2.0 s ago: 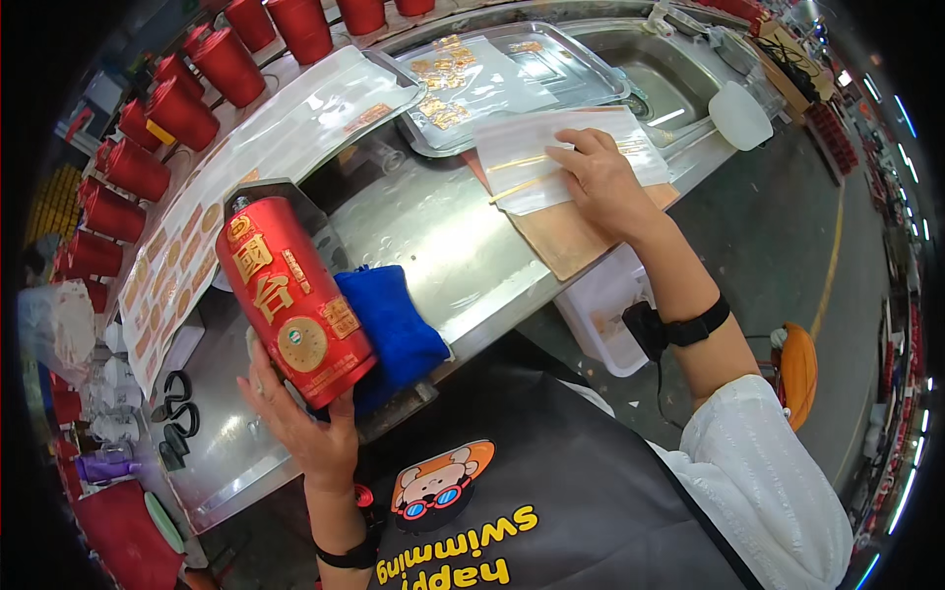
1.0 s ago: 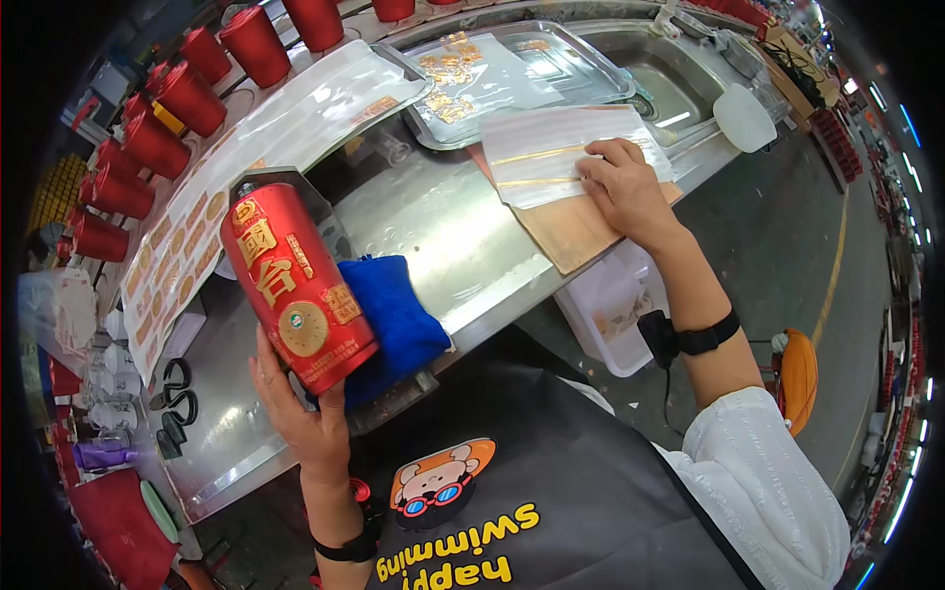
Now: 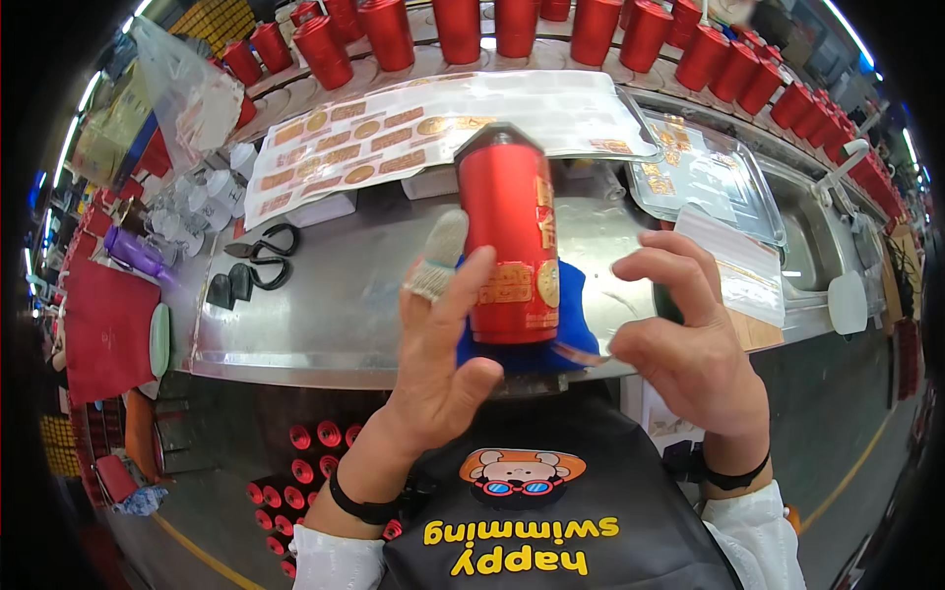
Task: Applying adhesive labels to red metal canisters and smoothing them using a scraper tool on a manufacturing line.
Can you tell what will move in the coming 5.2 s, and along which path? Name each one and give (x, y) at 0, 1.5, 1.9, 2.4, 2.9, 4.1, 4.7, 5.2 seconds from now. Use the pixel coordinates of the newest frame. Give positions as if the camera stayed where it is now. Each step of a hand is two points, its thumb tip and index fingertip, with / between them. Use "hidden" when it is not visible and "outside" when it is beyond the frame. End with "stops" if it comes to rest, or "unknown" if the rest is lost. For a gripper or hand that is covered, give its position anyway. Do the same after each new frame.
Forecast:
thin gold label strip: (582, 355) (544, 334) (555, 332) (550, 332) (556, 331) (570, 334) (566, 334) (562, 333)
dark green scraper: (667, 301) (638, 290) hidden hidden hidden (671, 324) (660, 322) (651, 320)
left hand: (522, 374)/(506, 276) (483, 322)/(463, 290) unknown
right hand: (625, 346)/(633, 341) (607, 328)/(616, 325) (614, 324)/(623, 325) (617, 324)/(627, 325) (617, 325)/(626, 325) (637, 341)/(649, 338) (624, 337)/(637, 332) (618, 337)/(632, 334)

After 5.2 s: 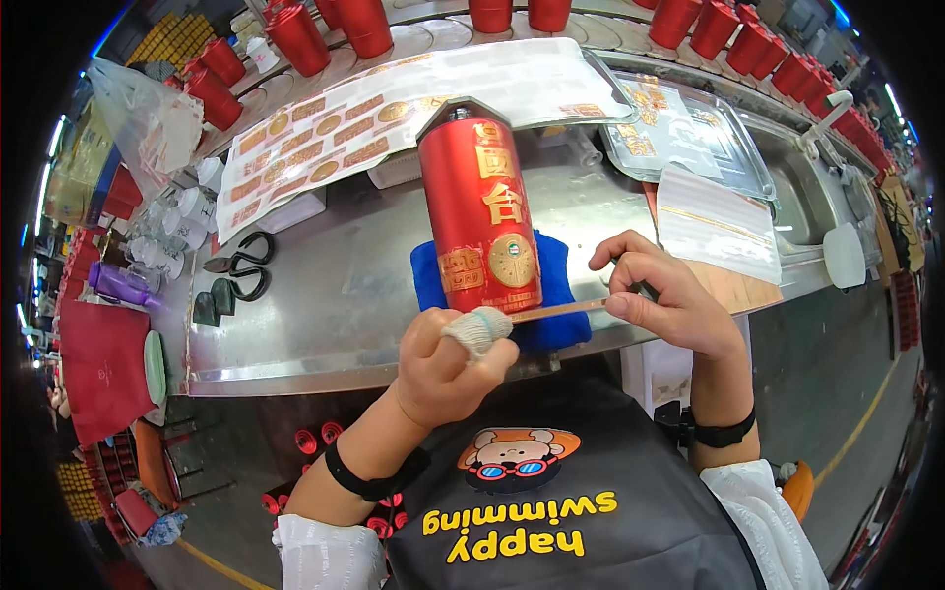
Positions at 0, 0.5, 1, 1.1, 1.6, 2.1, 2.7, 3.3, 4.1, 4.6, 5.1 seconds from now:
thin gold label strip: (549, 311) (556, 310) (555, 310) (541, 310) (543, 312) (544, 310) (529, 316) (528, 315) (516, 316) stops
dark green scraper: (642, 291) (643, 291) (638, 288) (633, 288) (629, 289) (624, 292) (612, 294) (601, 295) hidden hidden hidden
left hand: (496, 355)/(509, 344) (500, 341)/(518, 345) (495, 341)/(517, 345) (495, 350)/(507, 345) (493, 343)/(507, 342) (493, 333)/(508, 339) (489, 343)/(506, 343) (494, 349)/(508, 343) (489, 348)/(510, 349) stops
right hand: (609, 311)/(624, 306) (607, 309)/(623, 306) (605, 307)/(618, 309) (598, 306)/(611, 305) (593, 305)/(605, 308) (588, 306)/(601, 311) (577, 312)/(586, 311) (564, 314)/(572, 310) (549, 317)/(560, 309) stops

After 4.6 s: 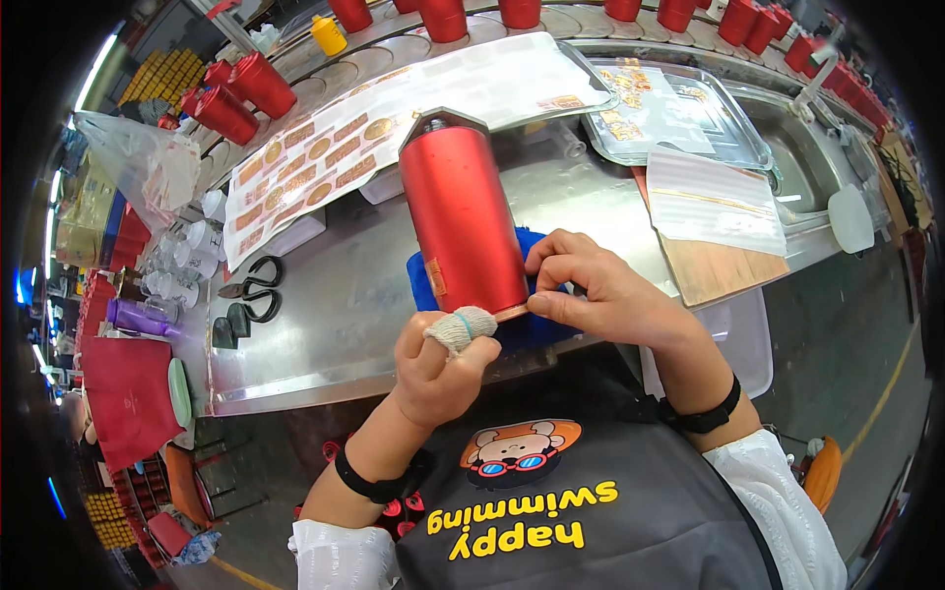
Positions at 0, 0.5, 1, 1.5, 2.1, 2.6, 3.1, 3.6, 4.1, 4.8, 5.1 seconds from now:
left hand: (485, 344)/(501, 343) (486, 341)/(498, 344) (484, 337)/(499, 341) (486, 343)/(495, 339) (462, 317)/(439, 289) (488, 307)/(446, 280) (492, 305)/(446, 277) (486, 344)/(498, 338) (504, 342)/(522, 330) (484, 321)/(468, 251) (467, 321)/(444, 255)

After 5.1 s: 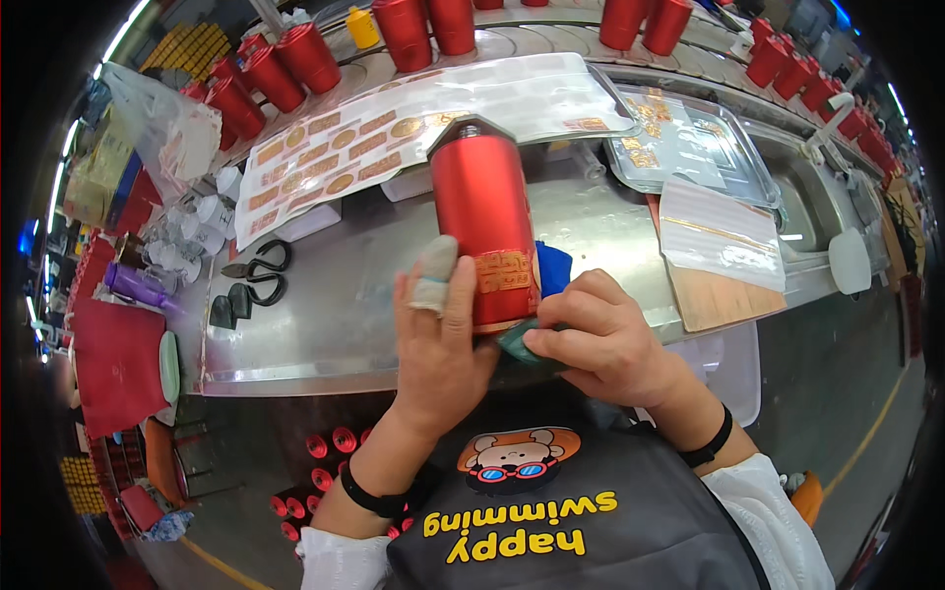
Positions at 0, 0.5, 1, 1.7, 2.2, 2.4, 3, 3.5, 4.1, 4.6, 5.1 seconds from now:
red metal canister with gold lettering: (484, 232) (486, 232) (478, 236) (482, 234) (482, 230) (489, 232) (484, 240) (459, 281) (454, 284) stops
thin gold label strip: (499, 326) (501, 328) (487, 331) (491, 331) (496, 328) (512, 332) (498, 340) (483, 393) stops
dark green scraper: (521, 342) (524, 348) (518, 351) (524, 353) (557, 291) (557, 292) hidden hidden hidden hidden hidden
left hand: (474, 327)/(461, 260) (504, 323)/(477, 258) (492, 334)/(455, 263) (504, 334)/(443, 262) (489, 325)/(434, 267) (482, 330)/(465, 275) (479, 341)/(430, 280) (447, 379)/(405, 324) (441, 377)/(400, 326) stops
right hand: (551, 352)/(538, 346) (555, 357)/(539, 348) (552, 361)/(535, 348) (557, 359)/(537, 352) (550, 286)/(551, 270) (548, 284)/(550, 267) (742, 164)/(720, 148) (744, 159)/(729, 150) (734, 155)/(755, 167) stops

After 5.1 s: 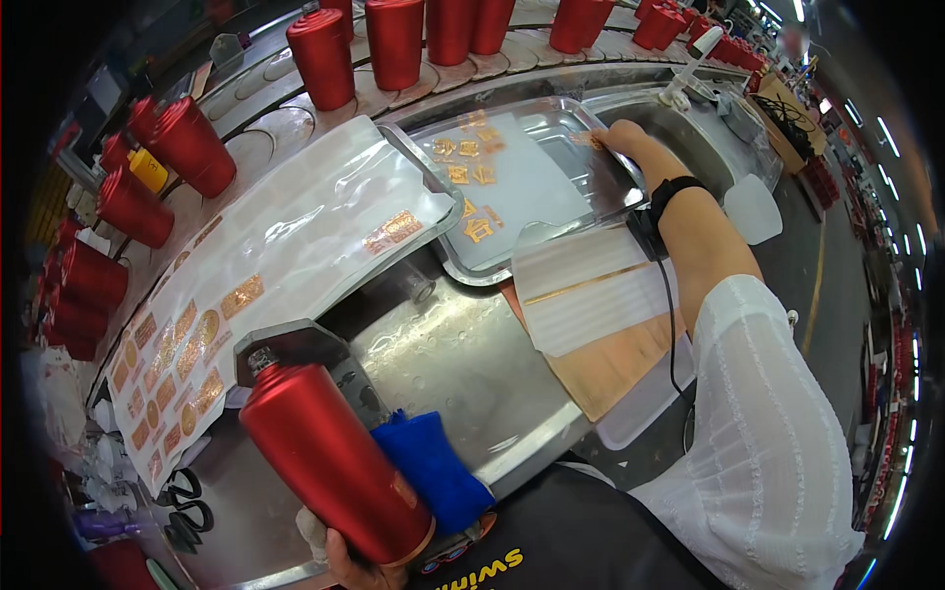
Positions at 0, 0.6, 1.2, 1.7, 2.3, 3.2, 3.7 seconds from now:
small gold lettering decal: (586, 139) (582, 138) (574, 136) (561, 132) (570, 133) (545, 125) (534, 128)
right hand: (587, 132)/(612, 139) (598, 147)/(585, 140) (589, 141)/(580, 140) (577, 137)/(564, 136) (595, 146)/(584, 139) (563, 132)/(559, 116) (554, 123)/(547, 117)

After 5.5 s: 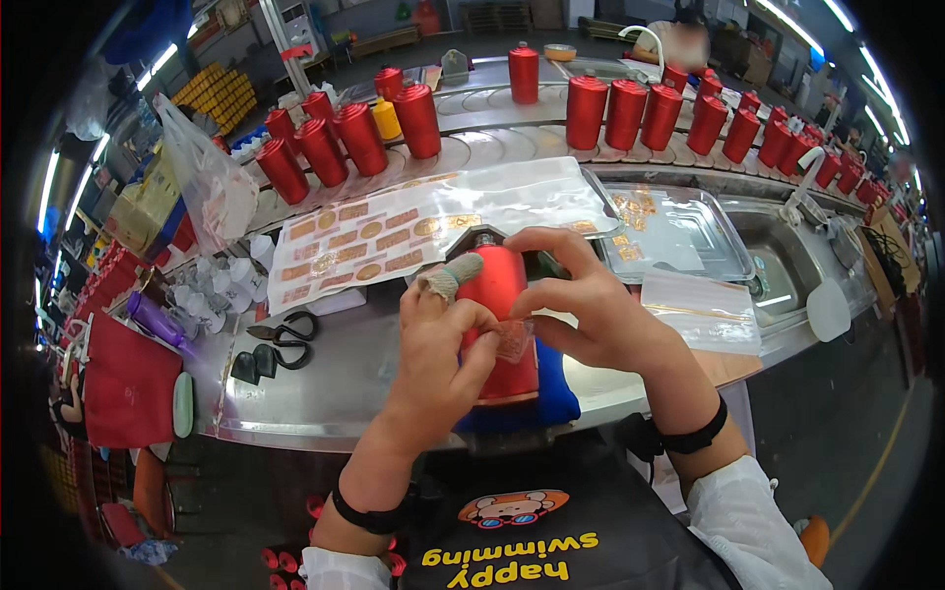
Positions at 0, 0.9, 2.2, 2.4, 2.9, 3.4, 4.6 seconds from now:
dark green scraper: hidden hidden (659, 198) (610, 245) (530, 280) (543, 288) (541, 293)
small gold lettering decal: (512, 339) (519, 311) (639, 218) (563, 254) (497, 315) stops
left hand: (490, 341)/(491, 330) (505, 318)/(493, 300) (500, 425)/(445, 340) (515, 417)/(455, 338) (485, 310)/(455, 279) (489, 299)/(457, 269) (493, 304)/(452, 269)
right hand: (536, 325)/(522, 320) (531, 308)/(532, 297) (642, 203)/(648, 202) (584, 252)/(589, 247) (512, 298)/(518, 289) (507, 297)/(525, 287) (503, 303)/(526, 285)

